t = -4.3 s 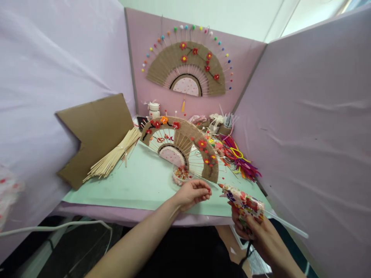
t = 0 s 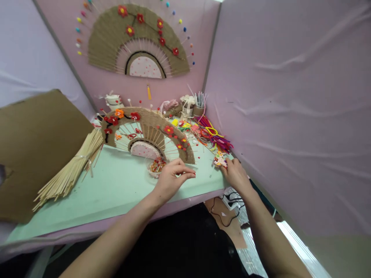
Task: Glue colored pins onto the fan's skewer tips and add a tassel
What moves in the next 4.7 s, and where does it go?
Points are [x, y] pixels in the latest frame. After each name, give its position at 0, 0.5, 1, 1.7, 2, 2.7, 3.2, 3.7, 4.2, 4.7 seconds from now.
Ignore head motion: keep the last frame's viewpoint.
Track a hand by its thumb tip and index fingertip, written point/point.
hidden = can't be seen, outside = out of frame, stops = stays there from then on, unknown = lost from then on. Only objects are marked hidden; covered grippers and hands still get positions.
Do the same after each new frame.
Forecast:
small red bead: [194, 175] [202, 170] [194, 173] [209, 169] [207, 172] [208, 174] [206, 174] [205, 164] [199, 164] [199, 164]
left hand: [195, 174]/[196, 174] [204, 169]/[203, 171] [195, 172]/[195, 173] [212, 168]/[209, 170] [208, 170]/[207, 172] [208, 172]/[208, 176] [204, 171]/[206, 177] [193, 170]/[195, 170] [189, 170]/[181, 161] [188, 170]/[179, 161]
right hand: [222, 166]/[225, 160] [214, 168]/[210, 167] [217, 158]/[214, 155] [221, 169]/[219, 168] [213, 175]/[212, 169] [210, 175]/[210, 175] [209, 174]/[209, 174] [207, 165]/[206, 165] [202, 164]/[201, 165] [201, 164]/[200, 165]

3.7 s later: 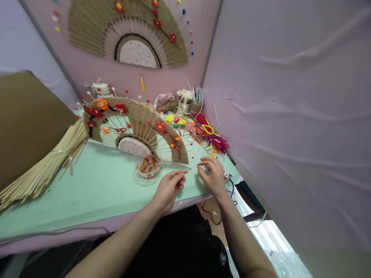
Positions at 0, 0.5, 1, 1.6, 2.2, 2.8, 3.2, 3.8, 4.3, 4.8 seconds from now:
small red bead: [198, 164] [192, 165] stops
left hand: [185, 172]/[187, 171] [180, 171]/[173, 160] [179, 171]/[170, 161] [180, 171]/[171, 161] [179, 175]/[173, 160] [178, 176]/[179, 166] [177, 175]/[179, 162] stops
right hand: [200, 166]/[200, 166] [195, 164]/[194, 165] stops

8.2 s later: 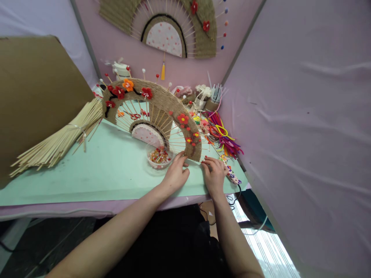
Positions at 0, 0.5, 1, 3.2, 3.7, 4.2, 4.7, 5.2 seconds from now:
burlap fan with red and orange flowers: [154, 116] [154, 116] [154, 116] [154, 124] [156, 123] [158, 115] [159, 85] [172, 100]
left hand: [185, 170]/[189, 157] [184, 169]/[189, 157] [185, 169]/[189, 157] [117, 123]/[112, 126] [120, 128]/[116, 127] [122, 130]/[118, 126] [119, 117]/[107, 104] [138, 126]/[132, 125]
right hand: [205, 161]/[202, 163] [205, 161]/[202, 163] [205, 162]/[202, 163] [168, 107]/[173, 93] [168, 107]/[168, 93] [178, 97]/[179, 82] [201, 45]/[203, 18] [208, 65]/[208, 43]

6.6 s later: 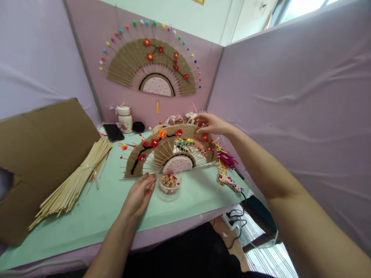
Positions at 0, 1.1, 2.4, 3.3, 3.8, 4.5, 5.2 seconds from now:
patterned hot glue gun: [229, 181] [229, 181] [229, 181] [223, 178] [238, 172] [173, 197] [170, 199]
clear plastic tub of beads: [169, 185] [171, 190] [170, 194] stops
small white bead: hidden hidden hidden [176, 177] [156, 175] [143, 188] [139, 193]
left hand: [152, 179]/[150, 173] [170, 188]/[165, 176] [174, 187]/[174, 189] [178, 178]/[175, 178] [156, 175]/[154, 174] [141, 189]/[141, 187] [138, 194]/[138, 196]
right hand: [197, 133]/[193, 122] [179, 197]/[182, 172] [222, 187]/[220, 177] [226, 182]/[226, 177] [241, 178]/[227, 178] [168, 210]/[170, 218] [165, 212]/[162, 214]

